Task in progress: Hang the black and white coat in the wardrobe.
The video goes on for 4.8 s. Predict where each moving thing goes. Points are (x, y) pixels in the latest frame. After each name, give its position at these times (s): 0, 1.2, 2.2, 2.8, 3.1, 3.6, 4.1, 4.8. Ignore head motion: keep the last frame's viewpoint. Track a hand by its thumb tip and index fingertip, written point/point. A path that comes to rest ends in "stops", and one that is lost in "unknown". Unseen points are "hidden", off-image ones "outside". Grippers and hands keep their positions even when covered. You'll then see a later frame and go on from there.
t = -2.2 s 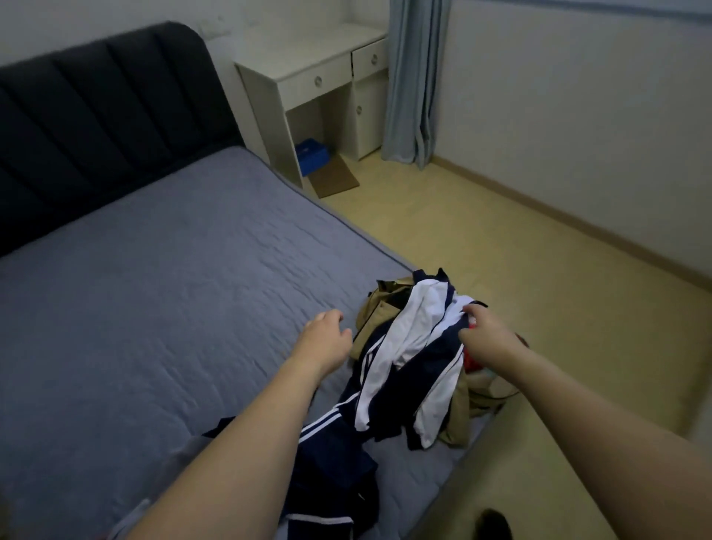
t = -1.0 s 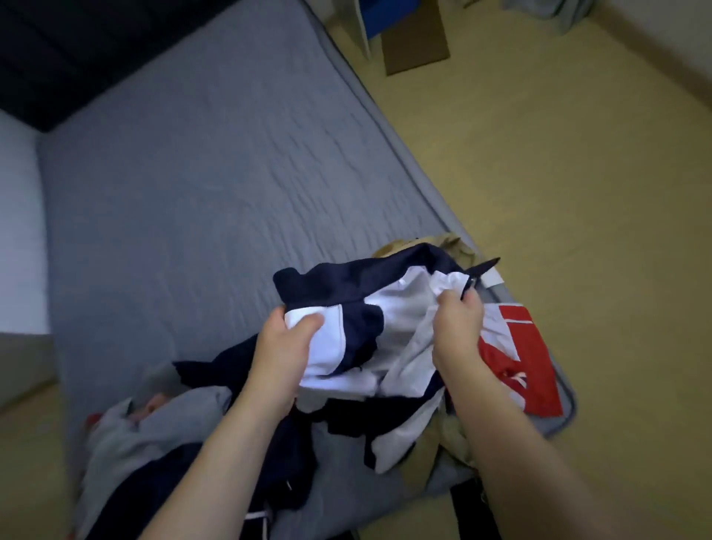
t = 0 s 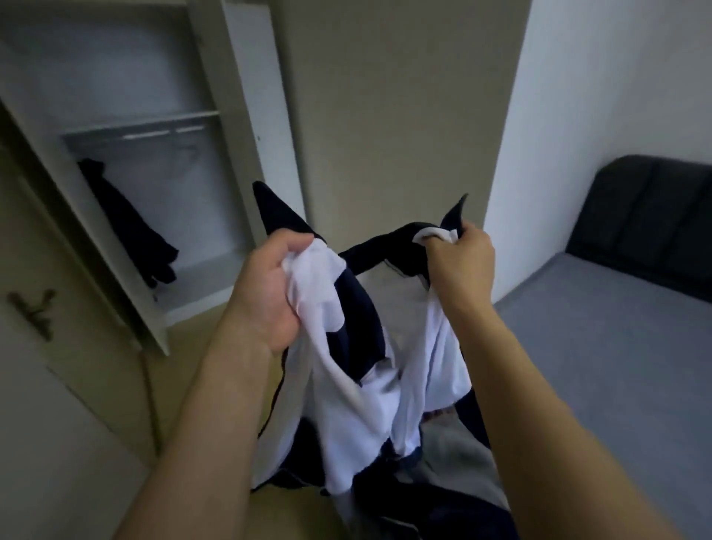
black and white zip jacket: (367, 351) (212, 219) (212, 181) (215, 185) (214, 179) (226, 196) (218, 183) (197, 168)
white wire hanger: hidden (150, 123) (175, 146) (178, 146) (175, 140) (164, 141) (164, 130) (173, 128)
left hand: (314, 239)/(324, 265) (164, 157)/(164, 159) (175, 155)/(173, 157) (183, 151)/(182, 154) (177, 144)/(177, 148) (158, 145)/(160, 150) (152, 132)/(155, 139) (151, 131)/(151, 136)
right hand: (433, 238)/(422, 244) (196, 146)/(197, 146) (193, 136)/(192, 136) (204, 145)/(204, 147) (204, 141)/(203, 137) (206, 151)/(208, 151) (193, 135)/(194, 138) (168, 118)/(175, 121)

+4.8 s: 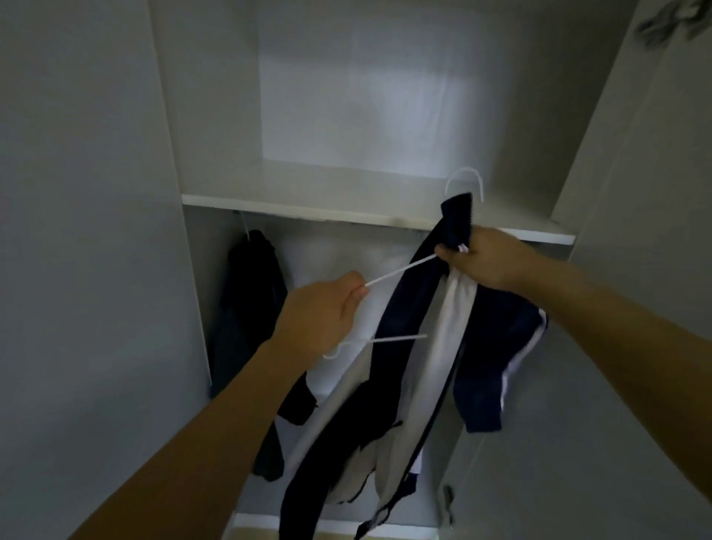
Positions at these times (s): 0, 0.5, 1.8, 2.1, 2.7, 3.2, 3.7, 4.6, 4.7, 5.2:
black and white zip jacket: (428, 362) (498, 384) (423, 340) (419, 346) (473, 388) (463, 399) (457, 388) (460, 411) (462, 412) (460, 422)
white wire hanger: (434, 284) (454, 259) (470, 171) (451, 174) (538, 258) (496, 281) (510, 274) (483, 306) (483, 307) (491, 317)
left hand: (362, 285)/(354, 294) (440, 379)/(426, 385) (419, 193)/(416, 207) (473, 422)/(400, 376) (405, 282)/(392, 294) (442, 270)/(470, 280) (386, 315)/(393, 320) (401, 310)/(402, 300) (393, 333)/(387, 325) (399, 308)/(407, 315)
right hand: (437, 248)/(453, 261) (478, 213)/(497, 235) (475, 185)/(475, 200) (461, 187)/(460, 206) (551, 301)/(527, 301) (466, 341)/(462, 278) (495, 293)/(491, 302) (473, 331)/(478, 349) (477, 331)/(487, 354) (490, 332)/(481, 354)

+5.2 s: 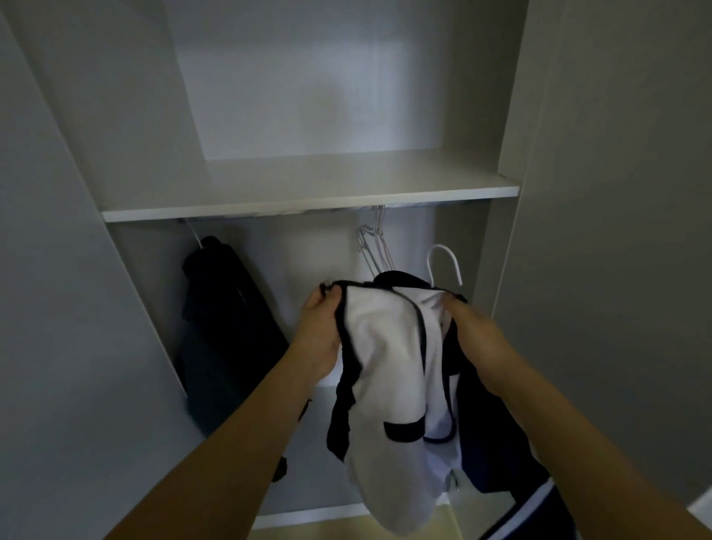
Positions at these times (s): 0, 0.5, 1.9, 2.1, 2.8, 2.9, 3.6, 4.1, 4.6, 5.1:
black and white zip jacket: (417, 395) (418, 401) (450, 413) (445, 434) (442, 462) (444, 465) (460, 487) (464, 487) (466, 488) (469, 479)
white wire hanger: (434, 284) (452, 294) (478, 304) (471, 316) (468, 335) (467, 337) (474, 350) (478, 350) stops
left hand: (344, 291)/(353, 297) (387, 313)/(382, 341) (414, 305)/(422, 317) (416, 324)/(421, 327) (419, 347)/(422, 340) (423, 350)/(429, 343) (442, 376)/(450, 370) (442, 376)/(451, 371) (445, 378)/(455, 377) (442, 395)/(452, 389)
right hand: (436, 300)/(429, 323) (455, 307)/(445, 336) (457, 333)/(448, 344) (447, 341)/(440, 360) (452, 363)/(440, 385) (451, 368)/(439, 388) (460, 393)/(449, 411) (464, 394)/(461, 418) (463, 396)/(470, 424) (464, 384)/(454, 402)

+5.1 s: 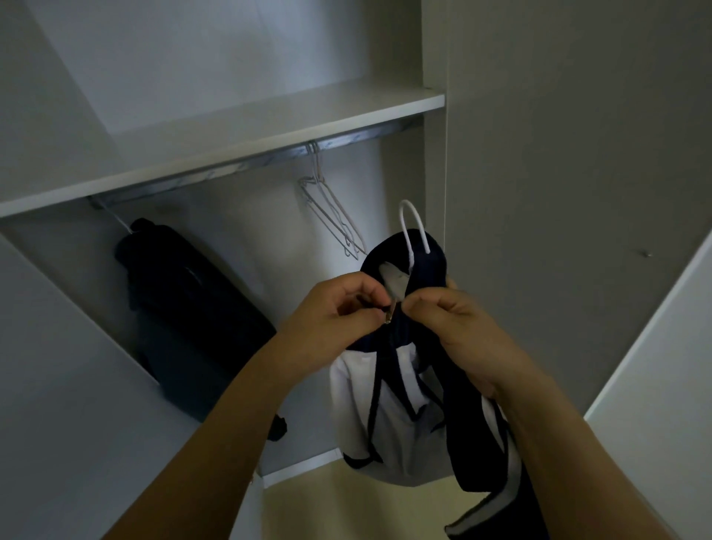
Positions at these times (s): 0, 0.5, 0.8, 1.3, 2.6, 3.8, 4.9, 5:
black and white zip jacket: (417, 384) (424, 380) (426, 378) (430, 357) (419, 362) (446, 381) (438, 348) (425, 343)
white wire hanger: (412, 259) (416, 257) (417, 258) (451, 221) (428, 253) (475, 229) (437, 209) (411, 225)
left hand: (383, 315)/(391, 307) (388, 305)/(393, 293) (393, 299)/(396, 305) (403, 379)/(397, 382) (379, 265)/(391, 271) (376, 320)/(359, 335) (361, 373)/(343, 381) (355, 321)/(346, 278)
right hand: (403, 300)/(394, 318) (409, 296)/(395, 309) (411, 296)/(398, 309) (424, 252)/(421, 252) (409, 301)/(413, 323) (458, 282)/(456, 292) (442, 213)/(442, 235) (420, 217)/(427, 233)

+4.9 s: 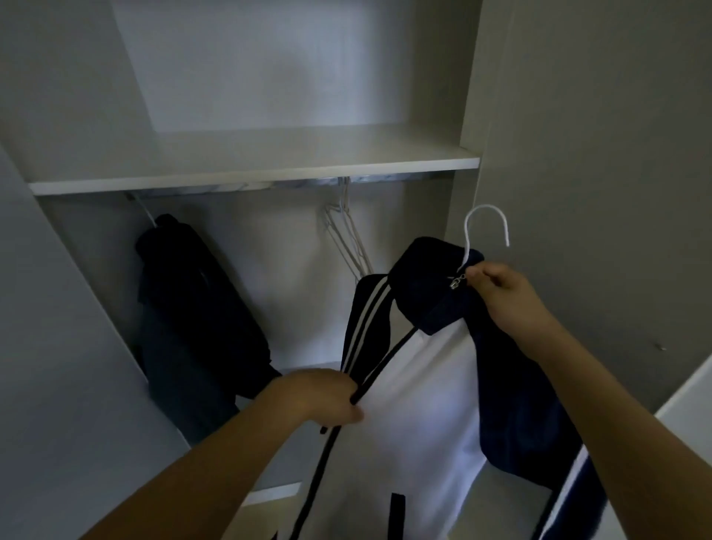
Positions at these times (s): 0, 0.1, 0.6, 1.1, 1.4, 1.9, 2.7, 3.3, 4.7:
black and white zip jacket: (445, 401) (435, 394) (391, 384) (366, 392) (370, 395) (374, 381) (345, 381) (228, 393) (197, 295)
white wire hanger: (464, 265) (438, 276) (398, 279) (371, 277) (350, 275) (363, 259) (326, 267) (218, 289) (178, 224)
left hand: (363, 411)/(343, 416) (366, 358)/(362, 312) (340, 287)/(355, 290) (379, 240)/(376, 256) (341, 228)/(336, 253) (385, 300)/(352, 258) (268, 312)/(290, 290) (180, 334)/(178, 358) (179, 264)/(182, 271)
right hand: (468, 270)/(465, 290) (448, 271)/(453, 287) (425, 290)/(415, 288) (398, 284)/(401, 300) (438, 290)/(454, 304) (403, 274)/(404, 294) (371, 270)/(377, 293) (268, 285)/(246, 282) (190, 255)/(191, 261)

